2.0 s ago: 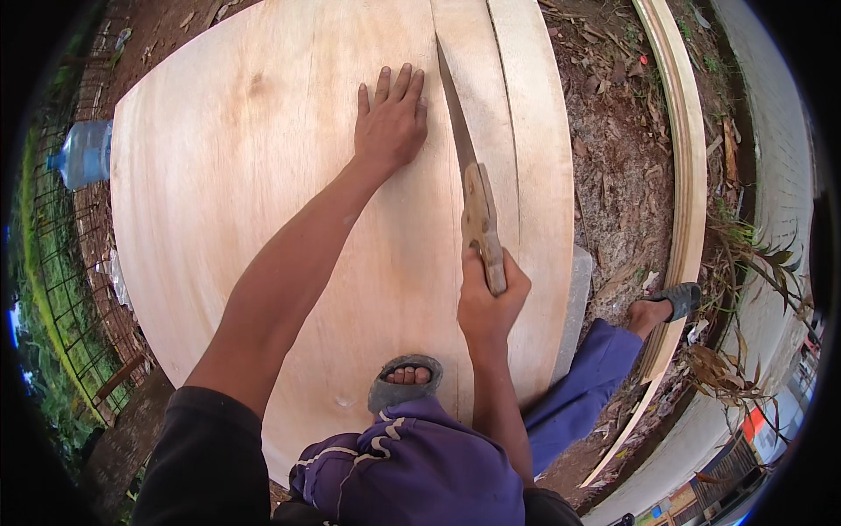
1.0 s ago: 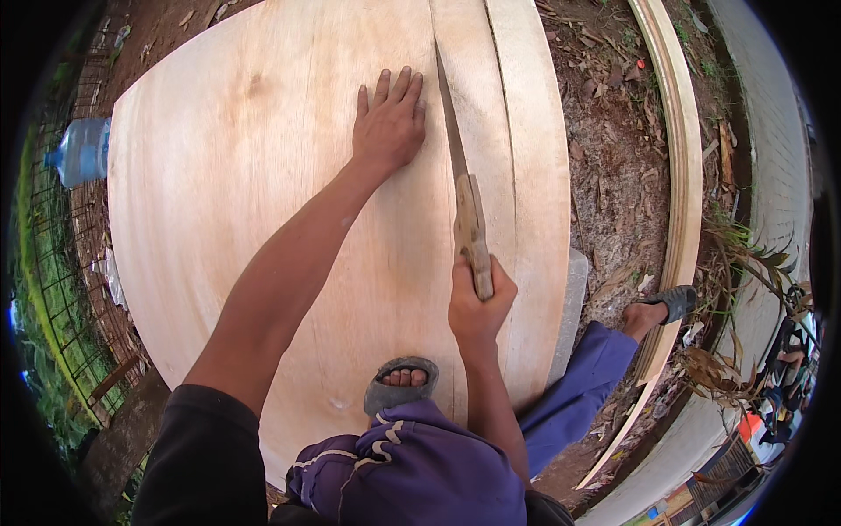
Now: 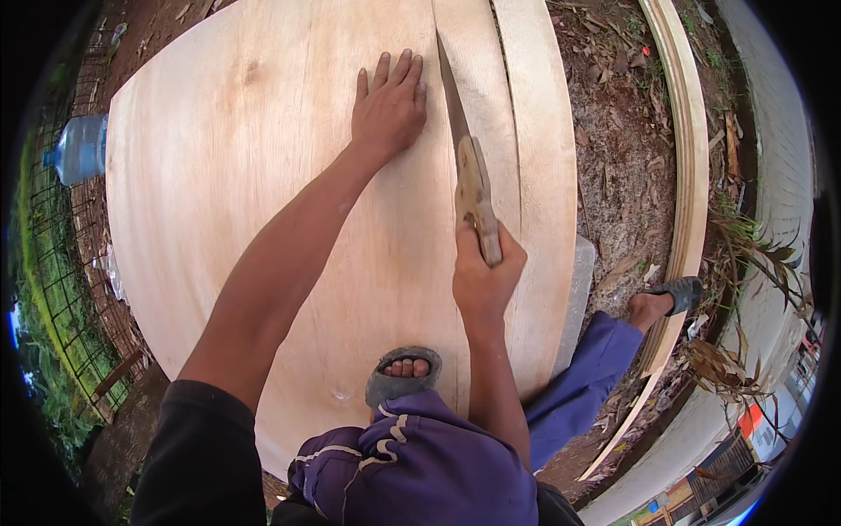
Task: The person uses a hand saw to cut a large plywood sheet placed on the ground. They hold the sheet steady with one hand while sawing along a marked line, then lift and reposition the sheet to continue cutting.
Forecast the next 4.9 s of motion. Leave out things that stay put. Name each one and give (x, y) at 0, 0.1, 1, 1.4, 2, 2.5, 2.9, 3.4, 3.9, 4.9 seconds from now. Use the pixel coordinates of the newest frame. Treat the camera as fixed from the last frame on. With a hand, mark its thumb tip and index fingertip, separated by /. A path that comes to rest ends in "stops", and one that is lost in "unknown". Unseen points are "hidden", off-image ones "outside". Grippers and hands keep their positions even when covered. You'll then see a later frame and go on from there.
hand saw with wooden handle: (467, 146) (470, 96) (468, 151) (481, 222) (467, 118) (467, 120) (476, 177) (471, 170) (465, 141) (468, 150)
right hand: (470, 234)/(473, 261) (465, 170)/(471, 199) (469, 225)/(473, 249) (476, 312)/(472, 322) (464, 189)/(468, 214) (466, 186)/(471, 212) (472, 270)/(477, 295) (470, 258)/(473, 282) (465, 233)/(468, 257) (461, 246)/(465, 267)

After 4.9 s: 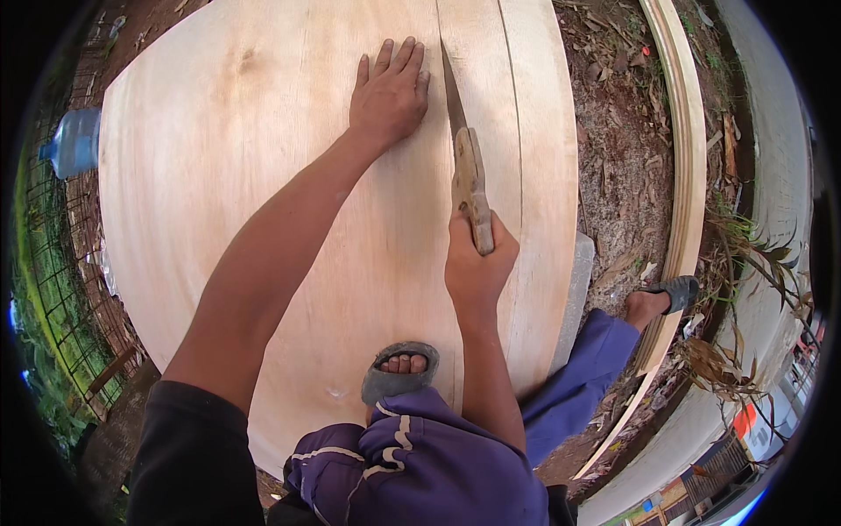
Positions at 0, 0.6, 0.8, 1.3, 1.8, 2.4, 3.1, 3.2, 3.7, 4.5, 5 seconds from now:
hand saw with wooden handle: (464, 138) (453, 114) (467, 112) (477, 242) (478, 241) (463, 160) (474, 281) (477, 301) (485, 313) (467, 253) (470, 281)
left hand: (423, 74)/(415, 45) (413, 85)/(411, 56) (420, 145)/(424, 111) unknown
right hand: (456, 235)/(461, 257) (446, 181)/(453, 210) (462, 178)/(464, 205) (470, 335)/(472, 356) (470, 332)/(475, 353) (456, 233)/(460, 258) (468, 371)/(473, 391) (470, 397)/(472, 416) (476, 409)/(476, 417) (458, 334)/(466, 357) (459, 361)/(467, 385)

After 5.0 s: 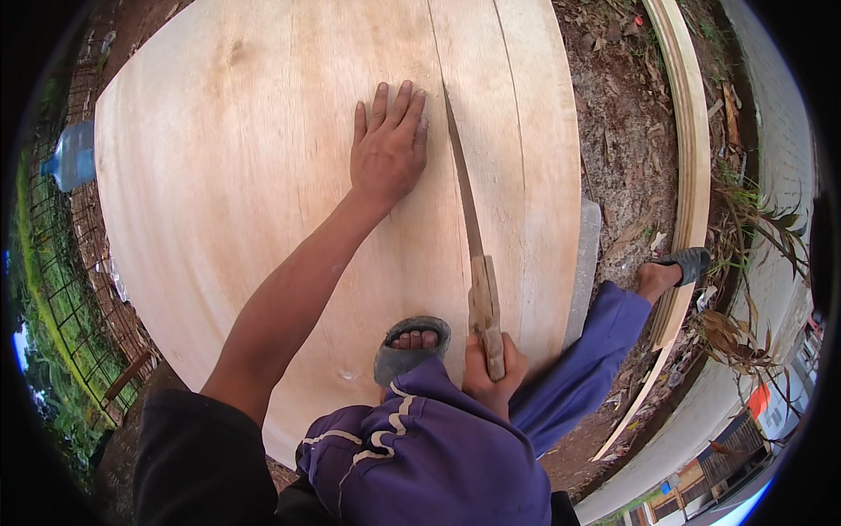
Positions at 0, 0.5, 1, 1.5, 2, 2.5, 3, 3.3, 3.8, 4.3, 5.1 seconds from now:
hand saw with wooden handle: (477, 252) (477, 263) (477, 280) (479, 298) (478, 304) (476, 309) (472, 310) (466, 252) (468, 276) (471, 283) (474, 332)
right hand: (471, 336)/(480, 360) (476, 349)/(479, 363) (474, 367)/(480, 385) (476, 372)/(482, 390) (476, 380)/(480, 397) (472, 388)/(476, 402) (470, 386)/(473, 398) (456, 328)/(460, 339) (462, 350)/(465, 358) (466, 358)/(471, 371) (481, 438)/(487, 444)

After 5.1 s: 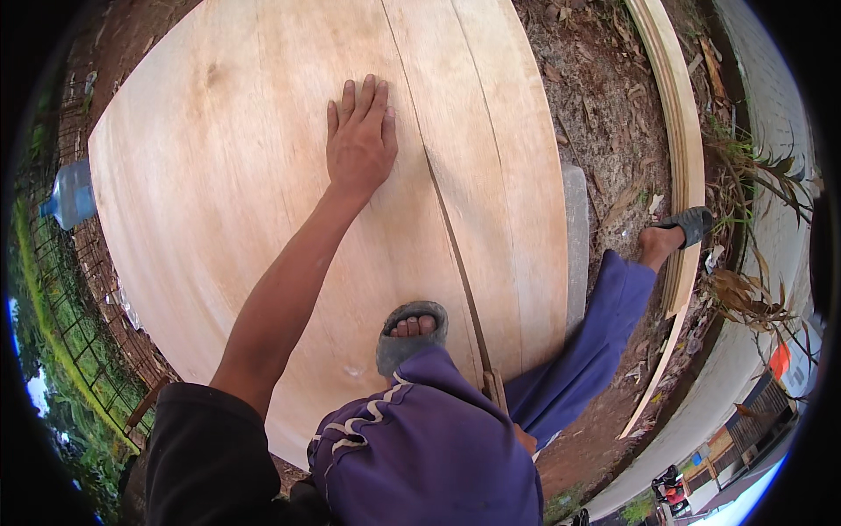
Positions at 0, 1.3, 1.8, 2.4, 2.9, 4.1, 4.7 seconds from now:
hand saw with wooden handle: (473, 313) (432, 218) (452, 205) (460, 235) (425, 218) (462, 251) (468, 257)
right hand: (491, 421)/(498, 427) (439, 276)/(443, 282) (454, 269)/(456, 269) (458, 284)/(445, 287) (415, 286)/(426, 284) (459, 305)/(467, 323) (471, 317)/(476, 337)

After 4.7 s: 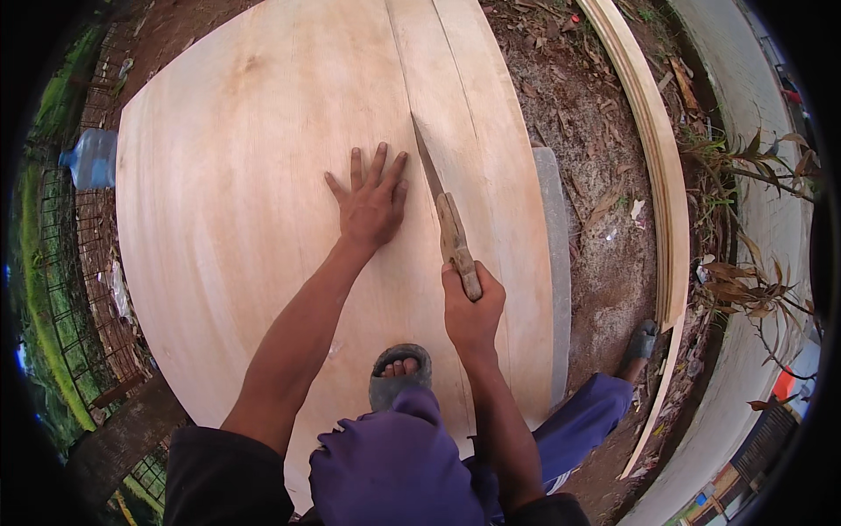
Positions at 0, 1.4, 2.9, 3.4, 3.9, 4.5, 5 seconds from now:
hand saw with wooden handle: (444, 203) (464, 360) (435, 193) (435, 190) (436, 202) (456, 300) (457, 308)
right hand: (448, 265)/(453, 290) (462, 453)/(474, 459) (436, 264)/(445, 287) (438, 254)/(446, 275) (435, 264)/(445, 287) (459, 379)/(469, 397) (459, 390)/(470, 407)

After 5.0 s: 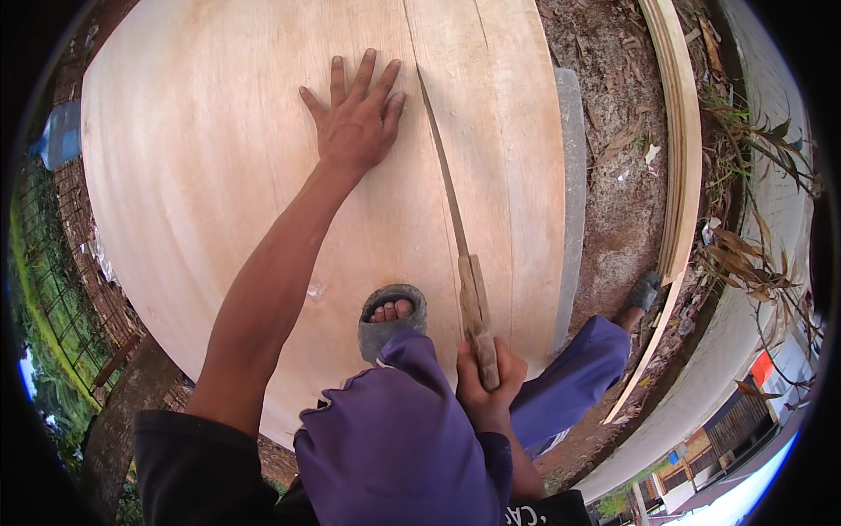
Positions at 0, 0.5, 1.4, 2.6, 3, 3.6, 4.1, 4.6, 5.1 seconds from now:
hand saw with wooden handle: (463, 247) (461, 245) (465, 242) (469, 239) (473, 277) (455, 190) (456, 194) (460, 214) (466, 224)
right hand: (462, 344)/(474, 365) (463, 341)/(469, 357) (457, 322)/(466, 342) (467, 321)/(476, 344) (467, 348)/(478, 369) (457, 277)/(467, 298) (453, 277)/(463, 299) (461, 305)/(469, 324) (464, 314)/(469, 327)

